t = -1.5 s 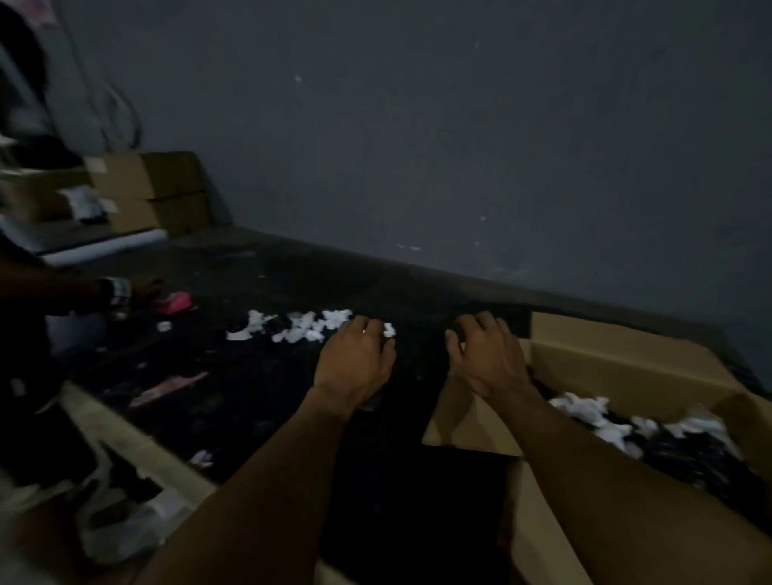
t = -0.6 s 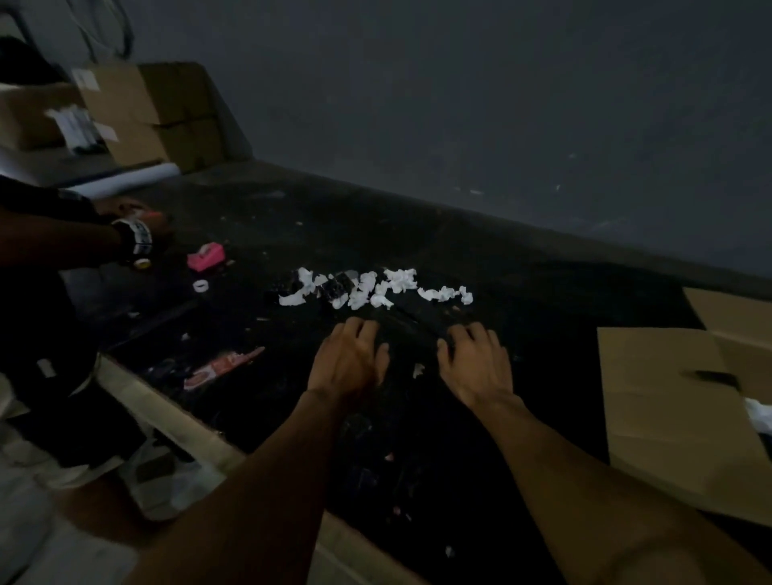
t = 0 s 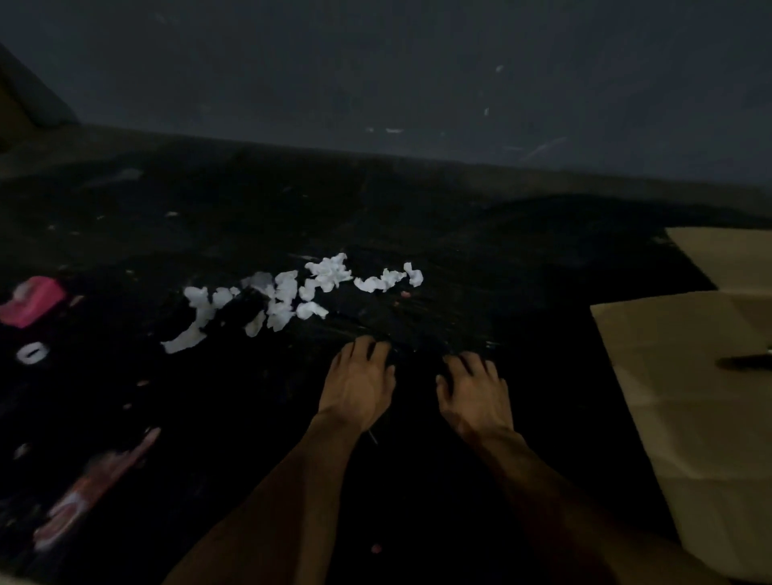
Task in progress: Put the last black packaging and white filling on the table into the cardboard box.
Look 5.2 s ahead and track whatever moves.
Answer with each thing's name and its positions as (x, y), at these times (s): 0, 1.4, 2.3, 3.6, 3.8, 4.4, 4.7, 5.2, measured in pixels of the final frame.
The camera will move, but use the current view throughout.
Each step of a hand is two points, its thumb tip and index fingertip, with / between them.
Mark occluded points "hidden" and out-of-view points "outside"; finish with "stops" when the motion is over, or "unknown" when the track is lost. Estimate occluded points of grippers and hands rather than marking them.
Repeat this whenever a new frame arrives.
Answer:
bunch of crumpled white filling: (283, 296) (283, 296) (278, 295) (227, 311) (230, 309) (208, 307) stops
bunch of black packaging and white filling: (391, 279) (391, 279) (401, 285) (318, 325) (311, 328) (303, 330) (281, 324) (269, 314)
left hand: (391, 368)/(385, 345) (352, 260)/(330, 234) (351, 278)/(350, 277) (217, 353)/(218, 341) (221, 344)/(224, 345) (186, 326)/(183, 311) (162, 379)/(143, 364) (175, 360)/(173, 358)
right hand: (437, 376)/(445, 357) (368, 275)/(397, 254) (389, 281)/(404, 275) (315, 324)/(313, 317) (300, 324)/(311, 325) (302, 336)/(298, 328) (284, 332)/(278, 322) (273, 319)/(269, 305)

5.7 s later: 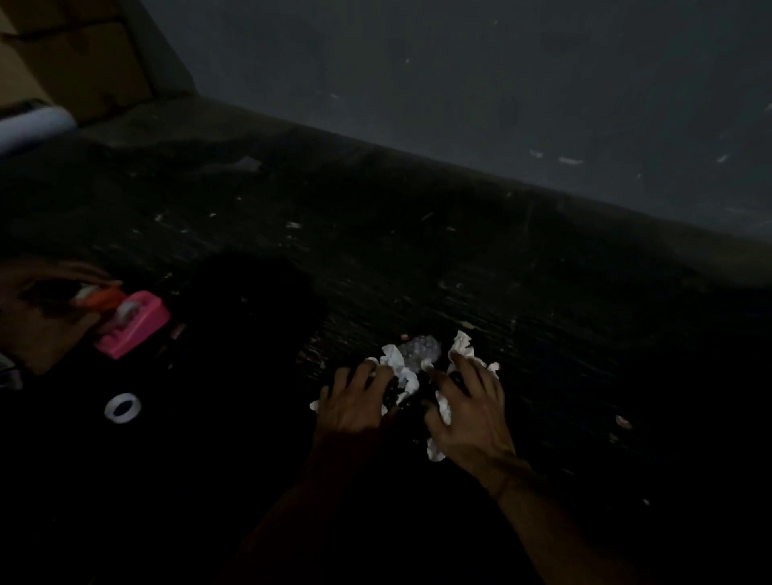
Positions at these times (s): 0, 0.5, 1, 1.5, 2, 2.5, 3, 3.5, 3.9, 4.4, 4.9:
bunch of crumpled white filling: (380, 376) (384, 378) (405, 345) (411, 366) (447, 333) (454, 341) (466, 379) (576, 340) outside hidden hidden
bunch of black packaging and white filling: (444, 398) (467, 401) (489, 370) (471, 413) (518, 404) (545, 405) (573, 424) outside hidden hidden hidden
left hand: (401, 404)/(391, 373) (387, 394)/(389, 376) (427, 349)/(407, 342) (432, 364)/(418, 360) (468, 318)/(448, 322) (477, 337)/(468, 329) (509, 386)/(491, 350) (753, 415)/(667, 350) unknown
right hand: (425, 404)/(427, 373) (452, 406)/(461, 402) (503, 375)/(493, 349) (459, 404)/(474, 387) (505, 395)/(504, 394) (527, 399)/(537, 387) (554, 415)/(588, 361) outside unknown

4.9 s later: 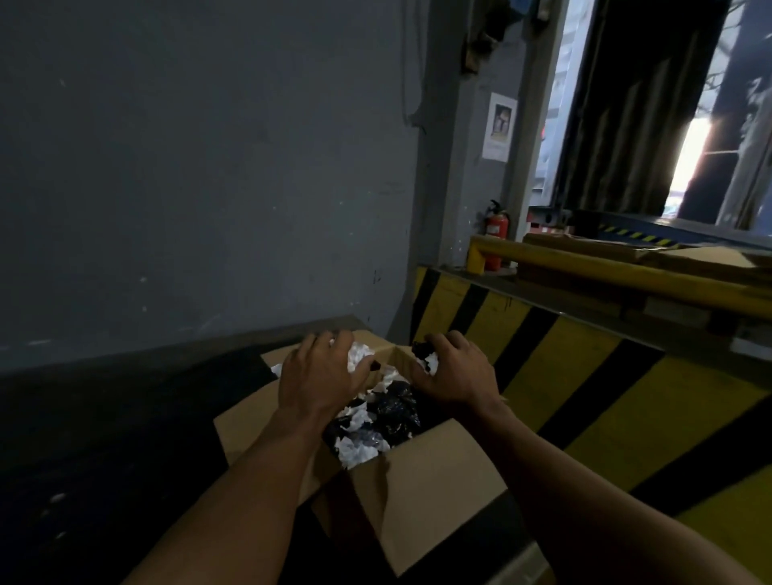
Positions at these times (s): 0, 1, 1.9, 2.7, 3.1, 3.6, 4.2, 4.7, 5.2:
bunch of crumpled white filling: (350, 358) (333, 417) (335, 408) stops
bunch of black packaging and white filling: (428, 359) (385, 402) (388, 394) (380, 399) (369, 404) stops
left hand: (369, 358)/(345, 351) (381, 396)/(358, 396) (363, 415)/(348, 396) (327, 416)/(317, 409) (339, 401)/(329, 392) (360, 395)/(330, 379) (360, 400)/(340, 394) (375, 426)/(343, 399) (377, 418)/(347, 397)
right hand: (409, 356)/(425, 334) (392, 393)/(392, 385) (402, 379)/(399, 366) (397, 392)/(397, 385) (384, 389)/(385, 379) (376, 387)/(378, 362) (372, 397)/(371, 380) stops

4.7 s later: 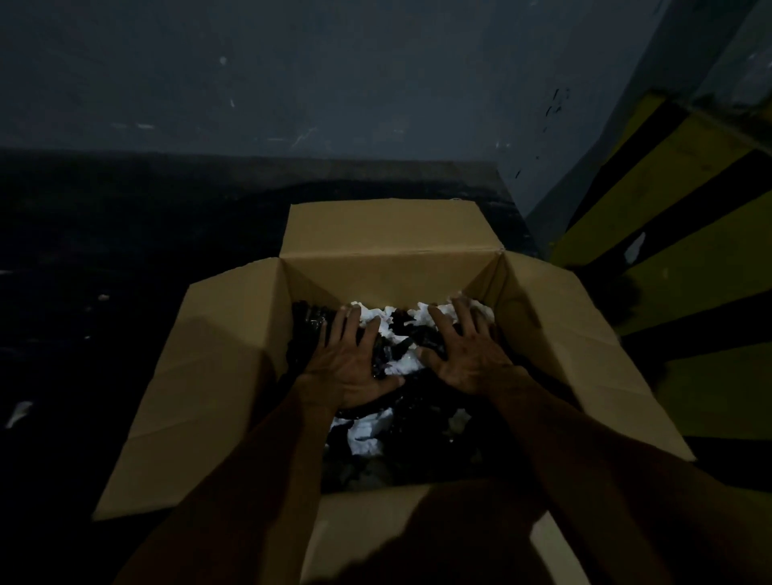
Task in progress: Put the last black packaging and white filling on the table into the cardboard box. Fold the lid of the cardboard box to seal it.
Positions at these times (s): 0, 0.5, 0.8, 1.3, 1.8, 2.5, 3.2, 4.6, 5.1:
cardboard box: (401, 380) (401, 380) (401, 380) (401, 380) (401, 380) (401, 380) (401, 372) (391, 370) (420, 355)
left hand: (404, 377)/(378, 312) (407, 369)/(383, 312) (419, 437)/(397, 330) (405, 423)/(381, 340) (409, 426)/(385, 325) (444, 501)/(409, 398) (533, 543)/(490, 461) (138, 482)/(116, 466) (354, 369)/(336, 354)
right hand: (417, 346)/(433, 302) (418, 339)/(433, 304) (413, 386)/(440, 314) (434, 404)/(431, 340) (427, 393)/(449, 313) (463, 500)/(506, 393) (654, 490)/(661, 479) (462, 474)/(489, 428) (502, 363)/(507, 361)

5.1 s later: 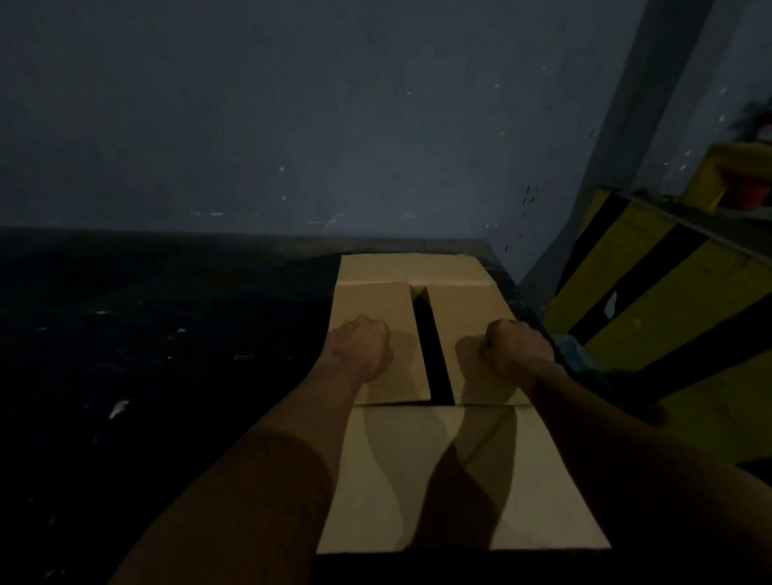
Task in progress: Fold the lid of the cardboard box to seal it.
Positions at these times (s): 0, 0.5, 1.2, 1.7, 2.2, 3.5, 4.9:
cardboard box: (432, 368) (426, 374) (423, 366) (426, 379) (428, 390) (437, 384) (426, 373)
left hand: (390, 341)/(377, 336) (379, 303)/(366, 296) (342, 254)/(353, 273) (350, 264)/(350, 274) (345, 300)/(340, 292) (399, 549)/(435, 455) (407, 326)/(401, 308)
right hand: (489, 344)/(493, 346) (473, 296)/(481, 292) (493, 251)/(490, 275) unknown

